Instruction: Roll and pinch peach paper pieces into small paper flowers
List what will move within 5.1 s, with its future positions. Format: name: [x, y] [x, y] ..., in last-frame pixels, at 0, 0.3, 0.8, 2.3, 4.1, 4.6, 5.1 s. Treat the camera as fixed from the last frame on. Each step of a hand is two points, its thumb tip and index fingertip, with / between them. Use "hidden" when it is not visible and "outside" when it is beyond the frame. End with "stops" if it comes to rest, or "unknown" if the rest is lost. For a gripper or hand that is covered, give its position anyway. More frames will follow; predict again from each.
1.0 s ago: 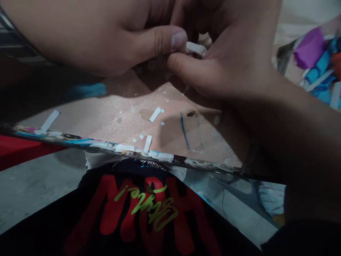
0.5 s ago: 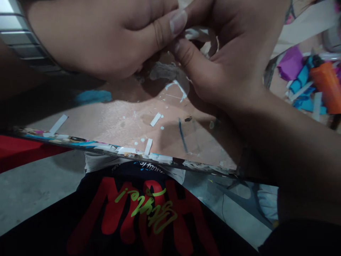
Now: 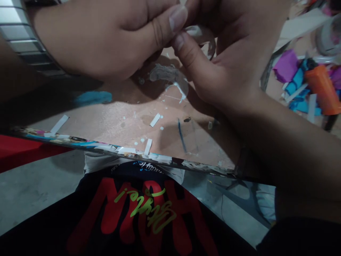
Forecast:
twisted peach paper strip: [195, 31] [197, 33] [199, 35] [220, 25] [245, 9] [250, 9] hidden
left hand: [185, 7]/[169, 52] [190, 13]/[164, 60] [182, 9]/[164, 53] unknown
right hand: [184, 25]/[174, 32] [179, 32]/[173, 36] [182, 27]/[179, 37] [181, 28]/[185, 21] unknown

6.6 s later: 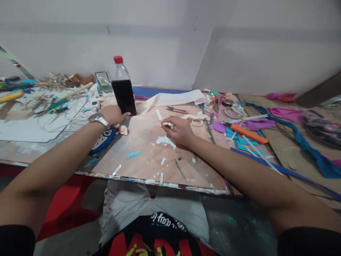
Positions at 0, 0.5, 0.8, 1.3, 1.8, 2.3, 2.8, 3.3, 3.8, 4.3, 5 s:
left hand: [133, 112]/[117, 119] [134, 112]/[118, 118] [139, 116]/[121, 121] [169, 121]/[162, 124] [166, 120]/[160, 127] [167, 124]/[164, 130] [167, 122]/[163, 131] [167, 121]/[160, 131] [167, 121]/[160, 130] [168, 121]/[161, 132] [165, 127]/[159, 134]
right hand: [163, 126]/[161, 124] [162, 126]/[160, 125] [162, 127]/[161, 125] [166, 120]/[165, 119] [165, 125]/[164, 124] [165, 128]/[167, 128] [166, 126]/[167, 127] [166, 127]/[165, 122] [164, 127]/[166, 124] stops

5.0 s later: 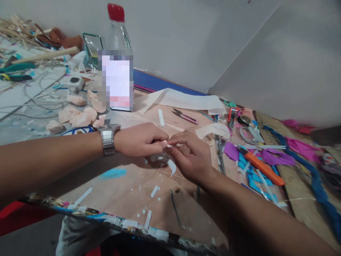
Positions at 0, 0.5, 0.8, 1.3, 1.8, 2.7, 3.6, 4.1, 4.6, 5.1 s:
twisted peach paper strip: [173, 146] [169, 148] [167, 152] [168, 153] [175, 146] [175, 145] [169, 150] [170, 144] [169, 148] [172, 146]
left hand: [169, 149]/[156, 154] [168, 151]/[156, 157] [163, 156]/[157, 162] [174, 160]/[159, 160] [176, 148]/[163, 152] [172, 147]/[162, 151] [164, 154]/[156, 156] [175, 149]/[161, 152] [167, 152]/[158, 157] [175, 148]/[162, 151]
right hand: [167, 147]/[169, 144] [165, 150]/[166, 145] [163, 153]/[162, 149] [165, 154]/[163, 149] [167, 146]/[172, 143] [167, 148]/[163, 140] [163, 153]/[161, 145] [166, 147]/[165, 140] [165, 149]/[163, 143] [166, 147]/[166, 140]

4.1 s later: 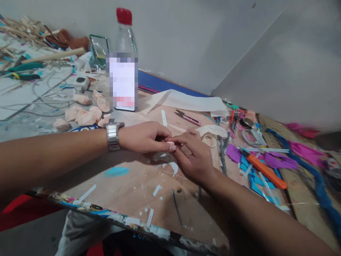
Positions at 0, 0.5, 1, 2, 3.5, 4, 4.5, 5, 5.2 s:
left hand: [178, 149]/[164, 152] [171, 152]/[161, 156] [178, 148]/[165, 151] [180, 145]/[164, 150] [173, 155]/[162, 159] [181, 149]/[167, 153] [177, 147]/[165, 154] [179, 145]/[165, 153] [180, 145]/[162, 151]
right hand: [169, 147]/[168, 140] [168, 149]/[166, 143] [168, 147]/[169, 140] [169, 148]/[168, 138] [167, 154]/[161, 144] [170, 148]/[169, 139] [169, 150]/[167, 138] [172, 148]/[168, 136] [172, 147]/[173, 139]

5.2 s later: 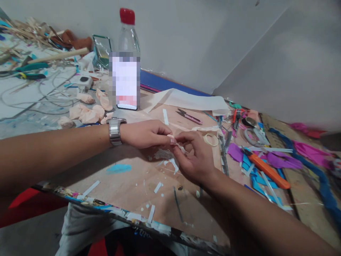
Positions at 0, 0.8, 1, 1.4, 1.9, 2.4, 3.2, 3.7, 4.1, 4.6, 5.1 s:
twisted peach paper strip: [177, 143] [177, 146] [174, 146] [173, 151] [178, 147] stops
left hand: [182, 143]/[164, 148] [175, 145]/[161, 150] [175, 148]/[158, 152] [179, 157]/[162, 159] [180, 145]/[164, 150] [177, 149]/[161, 152] [183, 154]/[162, 151] [183, 147]/[163, 151] [181, 143]/[165, 150] [180, 147]/[166, 152] [182, 144]/[168, 151]
right hand: [174, 145]/[174, 137] [170, 146]/[174, 143] [169, 148]/[172, 141] [171, 151]/[163, 143] [169, 147]/[171, 139] [168, 149]/[171, 139] [169, 148]/[173, 145] [168, 149]/[173, 143] [170, 146]/[171, 138] [171, 148]/[170, 139] [174, 147]/[169, 137]

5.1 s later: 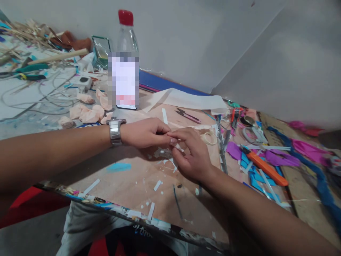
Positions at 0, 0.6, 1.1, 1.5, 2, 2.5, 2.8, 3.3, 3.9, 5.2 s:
left hand: [181, 142]/[167, 149] [178, 145]/[165, 151] [176, 146]/[164, 150] [173, 147]/[164, 152] [173, 150]/[162, 154] [179, 150]/[163, 155] [179, 151]/[163, 155] [177, 148]/[162, 154] stops
right hand: [173, 146]/[168, 135] [172, 148]/[166, 138] [170, 149]/[165, 139] [168, 151]/[165, 141] [167, 152]/[165, 143] [167, 152]/[165, 144] [168, 153]/[164, 144] [167, 152]/[164, 142] [176, 152]/[164, 143] [167, 154]/[162, 140]

